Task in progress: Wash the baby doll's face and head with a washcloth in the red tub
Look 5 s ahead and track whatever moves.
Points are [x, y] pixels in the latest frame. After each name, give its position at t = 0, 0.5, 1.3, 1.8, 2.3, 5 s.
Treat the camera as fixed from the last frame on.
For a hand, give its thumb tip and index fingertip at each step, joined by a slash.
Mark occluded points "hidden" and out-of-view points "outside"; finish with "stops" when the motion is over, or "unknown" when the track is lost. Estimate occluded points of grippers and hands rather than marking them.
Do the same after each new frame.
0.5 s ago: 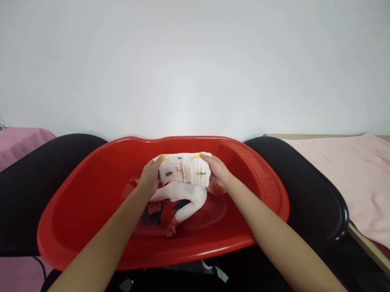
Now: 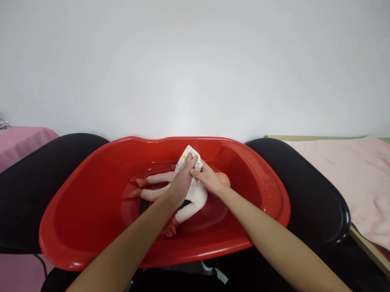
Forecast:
white patterned washcloth: [188, 160] [203, 163] [202, 163] [203, 163] [202, 163] hidden
baby doll with white body: [191, 193] [190, 183] [199, 186] [200, 181] [202, 177] [174, 156]
right hand: [188, 171]/[186, 161] [210, 154]/[205, 154] [205, 160]/[201, 155] [208, 157]/[203, 155] [206, 155]/[204, 153] unknown

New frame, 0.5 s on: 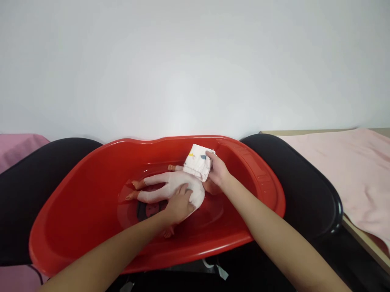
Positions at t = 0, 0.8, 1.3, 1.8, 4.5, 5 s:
baby doll with white body: [183, 182] [193, 185] [194, 180] [195, 176] [165, 156] [165, 157]
left hand: [192, 204]/[192, 191] [185, 211]/[200, 212] [185, 199]/[197, 199] [179, 186]/[194, 184] [178, 162]/[182, 150] [178, 163]/[180, 152]

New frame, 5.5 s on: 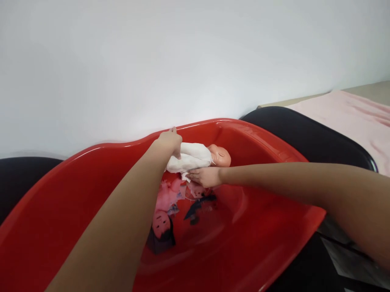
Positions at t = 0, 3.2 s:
white patterned washcloth: [188, 176] [176, 167]
right hand: [197, 175]/[197, 184] [186, 172]/[178, 173]

